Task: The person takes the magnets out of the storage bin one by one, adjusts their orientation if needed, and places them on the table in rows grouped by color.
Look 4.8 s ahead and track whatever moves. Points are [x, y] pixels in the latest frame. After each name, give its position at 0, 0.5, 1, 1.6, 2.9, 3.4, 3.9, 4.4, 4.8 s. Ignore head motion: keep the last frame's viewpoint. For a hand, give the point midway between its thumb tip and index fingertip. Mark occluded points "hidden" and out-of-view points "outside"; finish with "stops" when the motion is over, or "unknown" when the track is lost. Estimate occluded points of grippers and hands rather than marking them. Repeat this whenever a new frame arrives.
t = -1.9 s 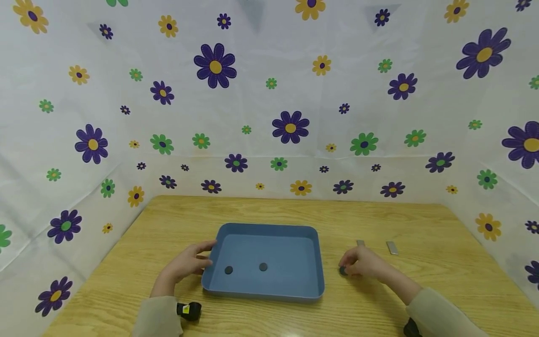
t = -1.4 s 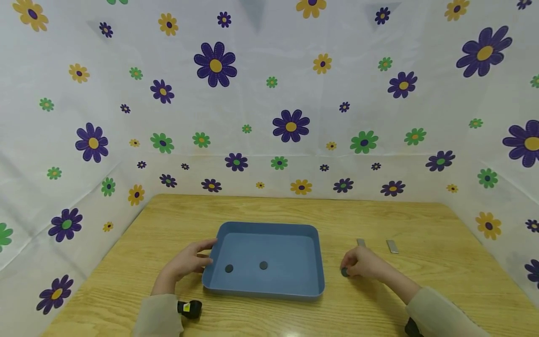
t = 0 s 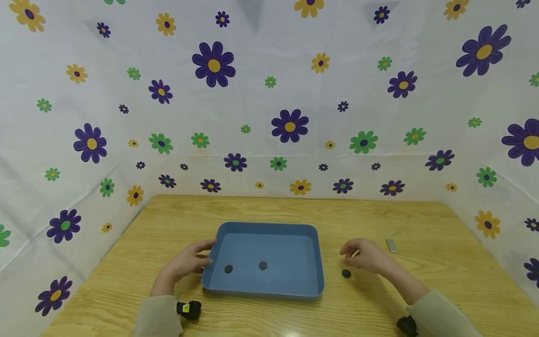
right hand: [340, 256] [318, 251] [292, 252] [272, 258] [264, 261] [264, 267] [265, 267] [266, 264] [269, 255]

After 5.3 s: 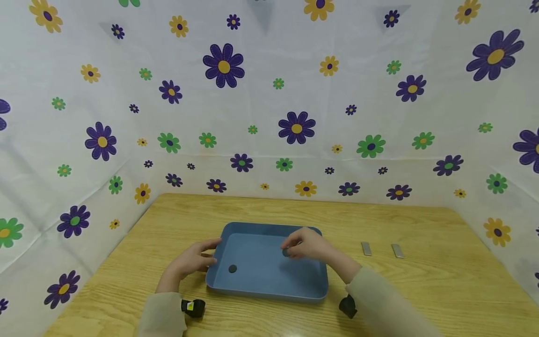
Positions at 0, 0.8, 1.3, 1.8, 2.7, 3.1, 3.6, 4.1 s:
dark round magnet: [286, 252] [326, 247] [353, 252] [377, 258] [381, 273] stops
right hand: [286, 247] [325, 243] [350, 247] [373, 253] [379, 269] [379, 271] [381, 272] [381, 259]

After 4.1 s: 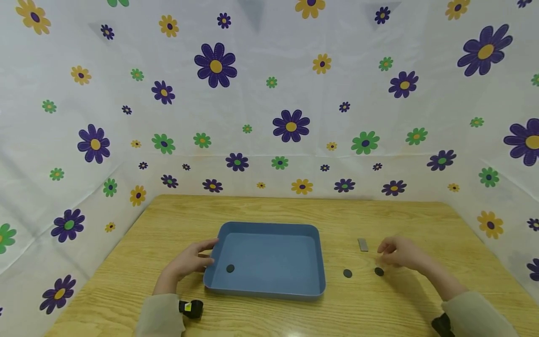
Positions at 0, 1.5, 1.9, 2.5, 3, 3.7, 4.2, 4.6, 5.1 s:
right hand: [377, 255] [306, 246] [285, 250] [256, 253] [239, 253] [227, 256] [228, 260] [230, 264] [231, 268]

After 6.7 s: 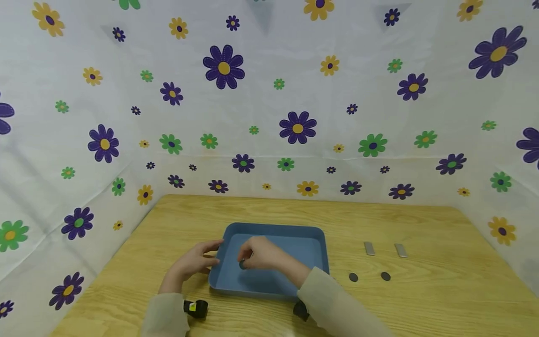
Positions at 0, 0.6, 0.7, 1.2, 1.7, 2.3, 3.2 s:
dark round magnet: [243, 264] [283, 258] [292, 257] [330, 256] [373, 258] [412, 272] hidden
right hand: [244, 261] [284, 253] [292, 252] [330, 250] [370, 252] [406, 266] unknown

